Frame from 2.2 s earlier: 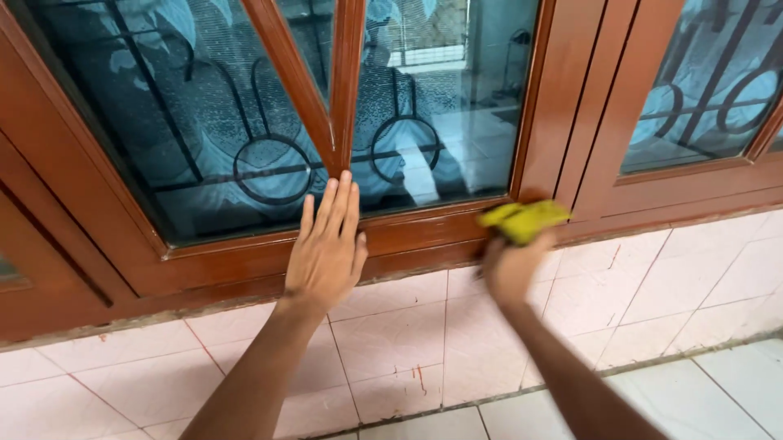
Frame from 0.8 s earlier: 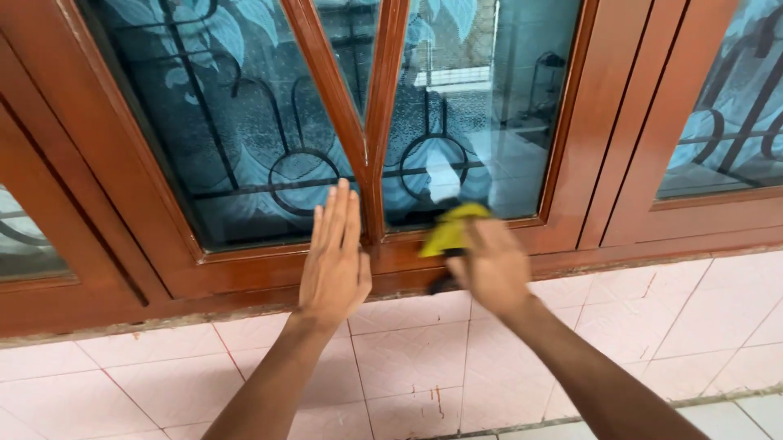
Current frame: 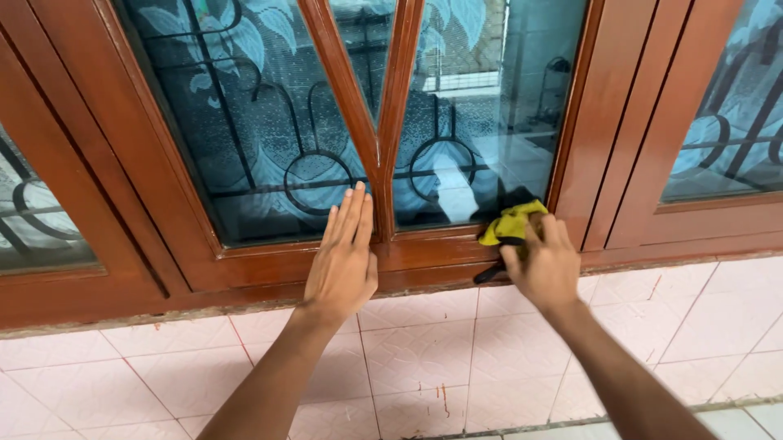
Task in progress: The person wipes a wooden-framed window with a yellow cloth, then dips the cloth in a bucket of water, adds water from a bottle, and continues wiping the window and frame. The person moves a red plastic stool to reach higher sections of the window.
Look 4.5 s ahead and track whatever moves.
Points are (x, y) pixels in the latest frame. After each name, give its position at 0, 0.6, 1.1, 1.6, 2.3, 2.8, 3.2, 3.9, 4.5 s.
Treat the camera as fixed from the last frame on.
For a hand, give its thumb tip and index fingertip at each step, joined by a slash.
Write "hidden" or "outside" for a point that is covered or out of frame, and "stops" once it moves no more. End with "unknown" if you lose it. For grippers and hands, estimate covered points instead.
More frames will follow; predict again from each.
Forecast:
yellow cloth with black trim: (514, 227) (432, 82) (479, 131) (419, 146) (429, 177) (468, 169) (502, 161) (457, 93) (468, 128)
left hand: (365, 252)/(371, 196) (378, 152)/(359, 102) (407, 89)/(403, 24) (413, 46)/outside (428, 53)/outside (435, 60)/(426, 1) (431, 60)/(418, 3) (434, 85)/(442, 19) (437, 128)/(450, 74)
right hand: (505, 246)/(523, 226) (397, 109)/(416, 95) (460, 154)/(474, 123) (414, 165)/(425, 117) (428, 186)/(423, 162) unknown

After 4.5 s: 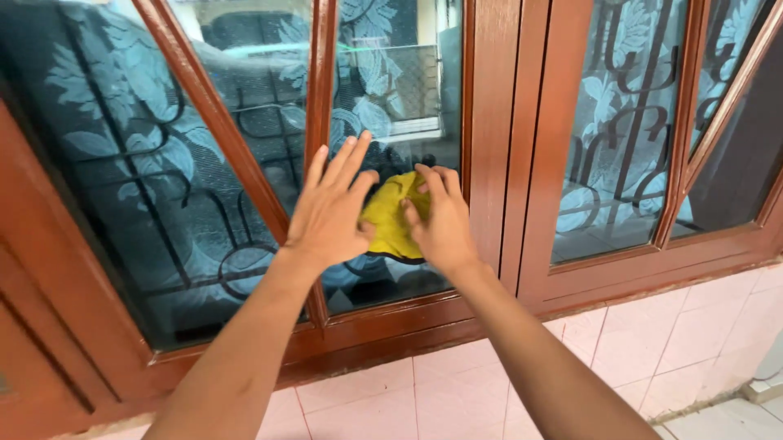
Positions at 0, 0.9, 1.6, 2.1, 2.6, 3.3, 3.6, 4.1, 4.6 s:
yellow cloth with black trim: (396, 218) (422, 318) (400, 316) (393, 332) (400, 312) (407, 317) (407, 312) (403, 301) (408, 312)
left hand: (368, 222)/(374, 176) (421, 277)/(414, 279) (397, 285)/(401, 284) (400, 294)/(397, 283) (379, 279)/(378, 275) (380, 273)/(371, 278) (377, 270)/(370, 274) (375, 309)/(354, 266) (380, 299)/(369, 278)
right hand: (408, 201)/(415, 174) (425, 267)/(418, 257) (452, 290)/(439, 300) (430, 295)/(421, 309) (440, 274)/(440, 282) (429, 271)/(431, 281) (434, 266)/(435, 274) (428, 303)/(443, 261) (426, 293)/(438, 258)

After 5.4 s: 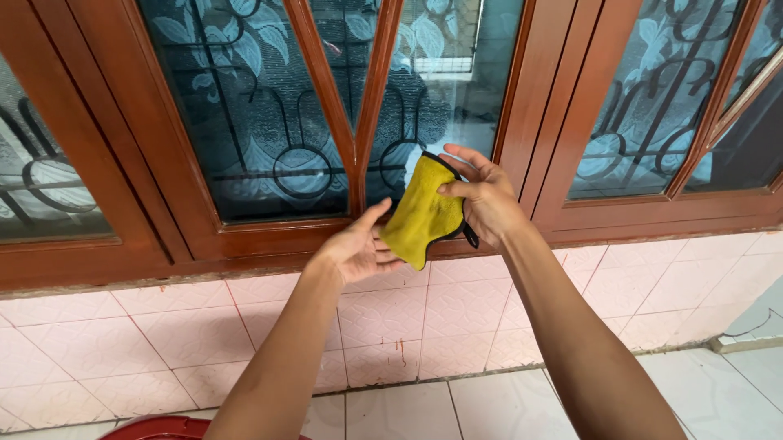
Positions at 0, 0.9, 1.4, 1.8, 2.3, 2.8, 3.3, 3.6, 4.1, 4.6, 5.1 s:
yellow cloth with black trim: (425, 210) (395, 249) (402, 233) (408, 223) (407, 236) (419, 243) (463, 101) (439, 76) (381, 82) (374, 59) (380, 41)
left hand: (391, 195)/(406, 227) (389, 198)/(393, 192) (375, 211)/(380, 219) (376, 224)/(377, 205) (362, 215)/(381, 208) (403, 225)/(414, 189) (391, 141)/(393, 125) (360, 66)/(366, 22) (352, 26)/outside (339, 21)/outside (334, 34)/outside
right hand: (433, 196)/(444, 145) (420, 238)/(406, 251) (427, 220)/(421, 218) (443, 226)/(444, 209) (444, 225)/(436, 210) (420, 241)/(422, 224) (440, 127)/(462, 103) (427, 88)/(436, 58) (354, 111)/(358, 69) (351, 94)/(351, 48) (361, 80)/(368, 29)

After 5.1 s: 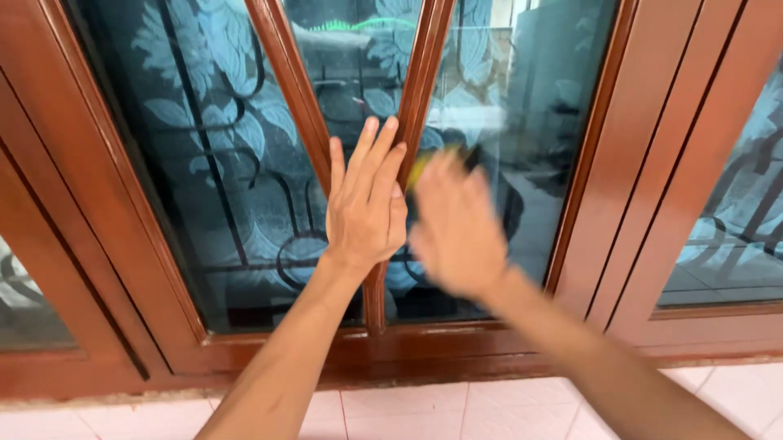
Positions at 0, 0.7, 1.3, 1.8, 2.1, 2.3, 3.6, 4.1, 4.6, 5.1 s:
yellow cloth with black trim: (440, 171) (414, 293) (421, 323) (511, 305) (453, 197) (494, 71) (499, 46) outside outside (469, 62)
left hand: (393, 184)/(407, 144) (403, 193)/(415, 158) (409, 201)/(414, 168) (404, 195)/(405, 150) (393, 194)/(401, 147) (393, 191)/(398, 142) (450, 45)/outside (493, 51)/outside (506, 44)/outside (492, 50)/outside
right hand: (418, 212)/(427, 161) (412, 327)/(390, 299) (413, 366)/(399, 340) (495, 328)/(486, 319) (431, 223)/(437, 215) (455, 123)/(471, 63) (437, 101)/(478, 13) outside outside (446, 136)/(440, 62)

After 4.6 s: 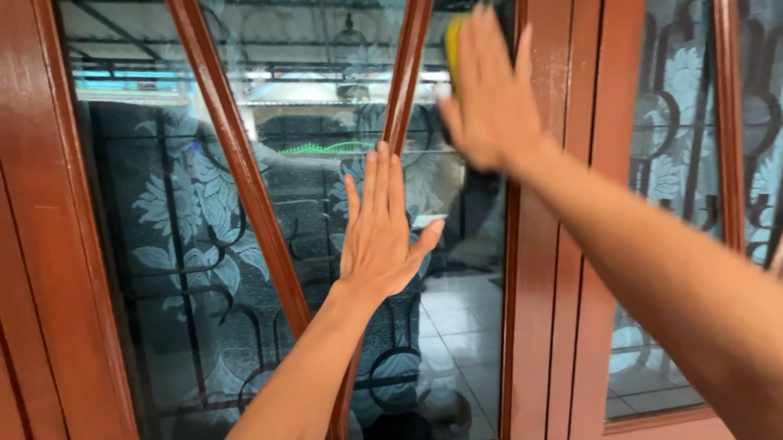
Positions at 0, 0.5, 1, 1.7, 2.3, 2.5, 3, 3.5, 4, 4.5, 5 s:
yellow cloth with black trim: (475, 51) (416, 233) (486, 201) (428, 203) (464, 103) (412, 287) (462, 116) (394, 373) (390, 327) (463, 240) (471, 332)
left hand: (441, 221)/(394, 156) (430, 228)/(398, 164) (427, 223)/(403, 175) (409, 227)/(400, 182) (402, 237)/(396, 191) (395, 238)/(391, 196) (405, 251)/(395, 204) (403, 256)/(395, 210) (395, 255)/(385, 206) (393, 256)/(384, 211) (386, 280)/(384, 235)
right hand: (433, 100)/(454, 37) (404, 286)/(395, 233) (435, 229)/(476, 172) (428, 240)/(414, 192) (427, 133)/(446, 82) (396, 306)/(390, 274) (431, 135)/(441, 88) (421, 391)/(385, 376) (377, 348)/(370, 312) (426, 277)/(454, 221) (418, 357)/(465, 315)

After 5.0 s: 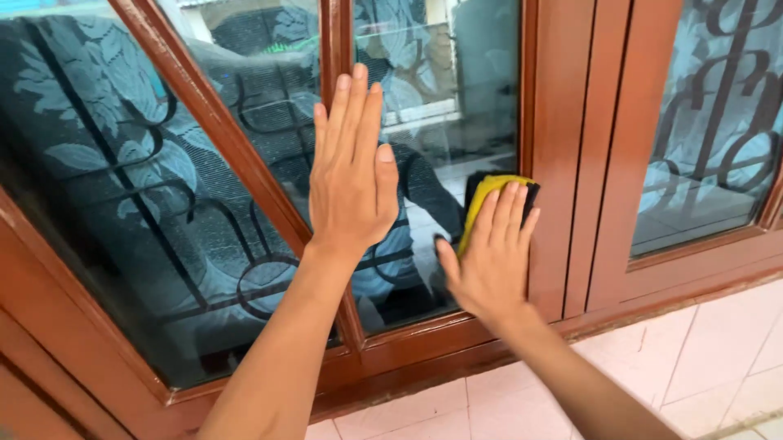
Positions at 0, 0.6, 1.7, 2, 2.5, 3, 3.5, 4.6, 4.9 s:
yellow cloth with black trim: (494, 208) (498, 215) (449, 277) (465, 285) (513, 310) (450, 337) (267, 362) (228, 364) (246, 378)
left hand: (386, 150)/(377, 88) (400, 163)/(395, 107) (425, 210)/(420, 175) (404, 261)/(415, 212) (382, 308)/(391, 251) (299, 375)/(302, 358) (244, 390)/(238, 372) (155, 415)/(150, 384) (193, 404)/(161, 381)
right hand: (434, 242)/(487, 190) (442, 260)/(489, 204) (449, 327)/(438, 277) (446, 331)/(457, 280) (484, 345)/(497, 301) (433, 378)/(439, 349) (273, 410)/(258, 387) (217, 404)/(193, 391) (245, 409)/(226, 401)

